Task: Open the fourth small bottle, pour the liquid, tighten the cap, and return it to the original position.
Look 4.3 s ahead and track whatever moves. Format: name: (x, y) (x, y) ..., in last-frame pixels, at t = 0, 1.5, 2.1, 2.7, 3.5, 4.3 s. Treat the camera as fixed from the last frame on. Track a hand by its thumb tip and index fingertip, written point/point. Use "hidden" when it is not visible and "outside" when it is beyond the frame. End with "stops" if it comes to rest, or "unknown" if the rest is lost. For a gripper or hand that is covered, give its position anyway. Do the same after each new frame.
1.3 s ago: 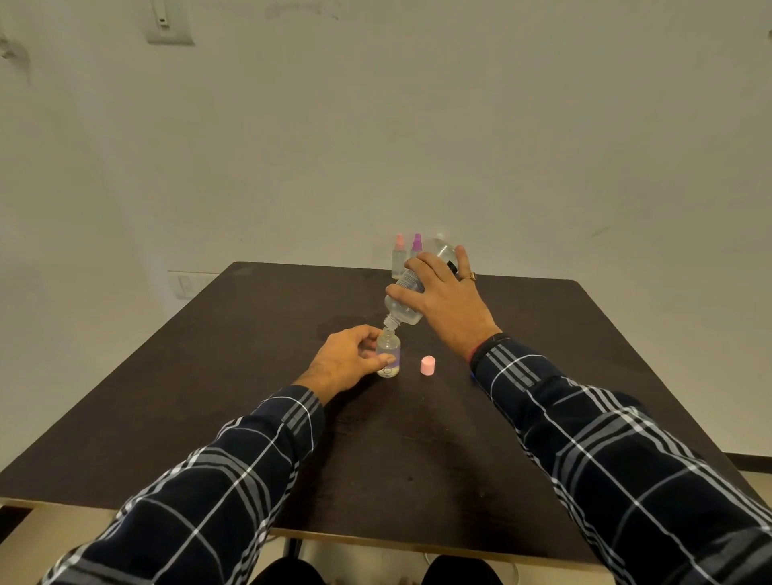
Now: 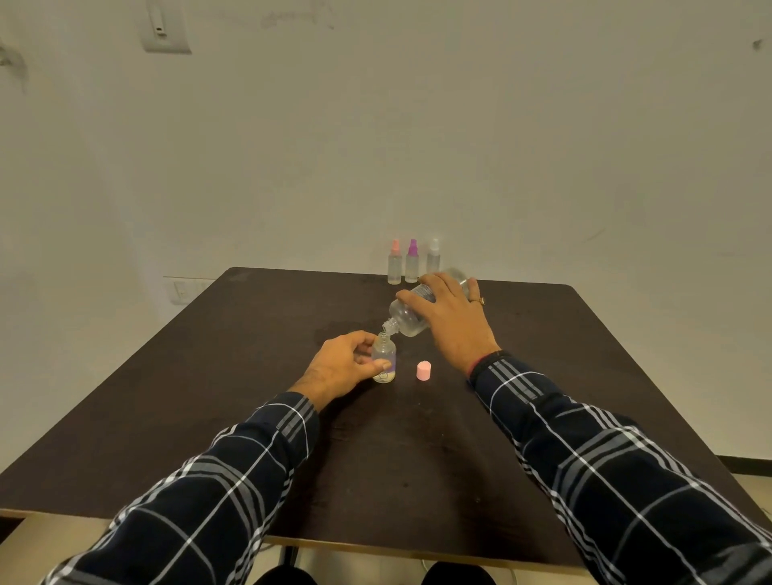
large clear bottle with blue label: (427, 303) (470, 313) stops
pink bottle cap: (423, 370) (412, 342) (385, 332) stops
right hand: (437, 325)/(406, 294) (409, 343)/(414, 331) (389, 339)/(380, 318) (381, 311)/(382, 301) (397, 341)/(393, 328) (385, 340)/(379, 324)

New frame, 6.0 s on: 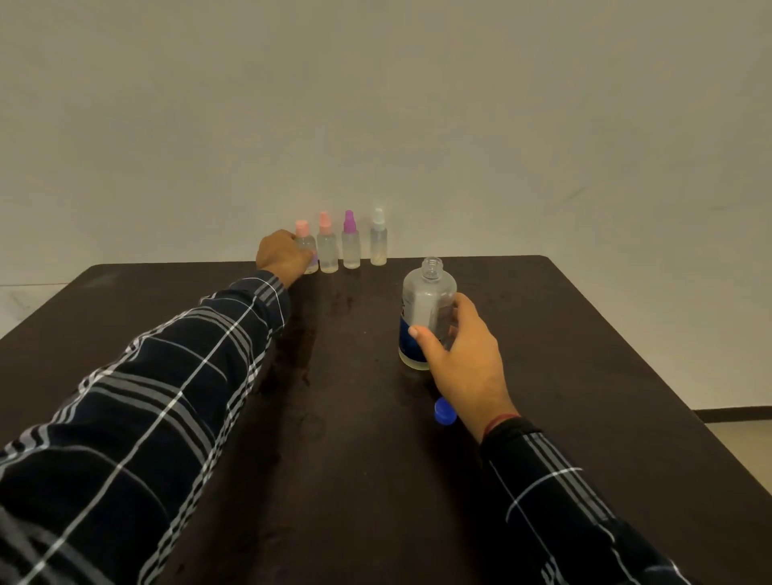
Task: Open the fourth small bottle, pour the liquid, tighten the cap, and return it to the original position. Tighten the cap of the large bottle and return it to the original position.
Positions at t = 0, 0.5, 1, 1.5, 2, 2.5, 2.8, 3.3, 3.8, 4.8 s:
large clear bottle with blue label: (427, 317) (428, 316) (425, 317) (424, 324) (421, 327) (420, 325) (421, 327) (421, 328) (419, 327) (435, 253)
blue bottle cap: (445, 411) (445, 411) (445, 411) (476, 330) (432, 264) (428, 263) (430, 263) (431, 264) (428, 264) (440, 207)
left hand: (311, 248)/(301, 252) (309, 255)/(292, 243) (392, 304)/(379, 273) (443, 340)/(414, 297) (440, 343)/(410, 295) (439, 341)/(409, 296) (439, 342)/(409, 297) (438, 344)/(411, 300) (438, 345)/(411, 299) (355, 296)/(353, 266)
right hand: (414, 326)/(448, 289) (415, 325)/(449, 287) (413, 362)/(460, 315) (470, 339)/(478, 315) (442, 273)/(429, 247) (411, 277)/(429, 247) (413, 270)/(427, 257) (409, 270)/(430, 260) (418, 266)/(428, 256) (419, 274)/(449, 244)

